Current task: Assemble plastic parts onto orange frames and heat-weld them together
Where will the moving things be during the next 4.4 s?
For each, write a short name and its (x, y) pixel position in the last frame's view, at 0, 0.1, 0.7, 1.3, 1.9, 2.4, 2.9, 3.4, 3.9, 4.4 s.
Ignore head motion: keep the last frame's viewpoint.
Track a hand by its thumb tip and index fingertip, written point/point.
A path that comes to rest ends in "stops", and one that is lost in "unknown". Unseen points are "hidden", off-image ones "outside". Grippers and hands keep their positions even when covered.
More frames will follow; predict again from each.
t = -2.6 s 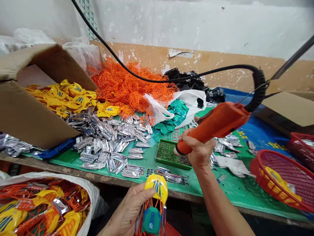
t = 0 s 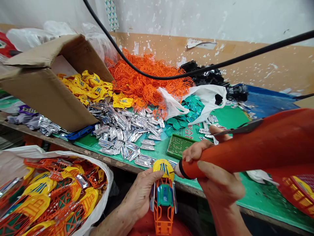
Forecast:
orange electric screwdriver: (255, 147) (257, 148) (253, 157) (291, 131) (284, 114) (238, 123) (237, 125) (238, 125) (246, 122) (263, 147)
orange toy car frame with yellow hood and teal roof: (163, 194) (164, 194) (162, 194) (160, 188) (166, 197) (165, 199) (166, 201) (166, 201) (167, 196) (164, 199)
left hand: (167, 171)/(169, 170) (167, 171)/(169, 170) (167, 172)/(169, 171) (167, 175)/(166, 174) (173, 182)/(175, 182) (172, 185)/(175, 184) (172, 185)/(176, 186) (169, 183)/(173, 184) (166, 176)/(169, 175) (166, 176)/(169, 173)
right hand: (197, 160)/(211, 134) (196, 159)/(211, 133) (190, 165)/(205, 141) (221, 141)/(226, 137) (236, 123)/(243, 122) (204, 132)/(205, 133) (204, 133)/(205, 133) (203, 133)/(206, 133) (208, 132)/(210, 132) (209, 160)/(225, 133)

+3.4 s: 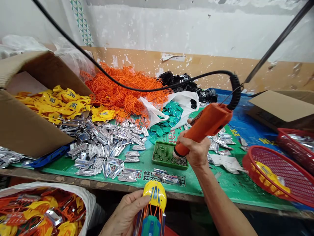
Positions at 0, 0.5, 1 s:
orange electric screwdriver: (205, 127) (209, 124) (211, 147)
left hand: (154, 195)/(159, 194) (149, 189)/(154, 186) (149, 188)/(154, 183)
right hand: (180, 137)/(182, 137) (183, 136)/(185, 136) (177, 165)/(186, 139)

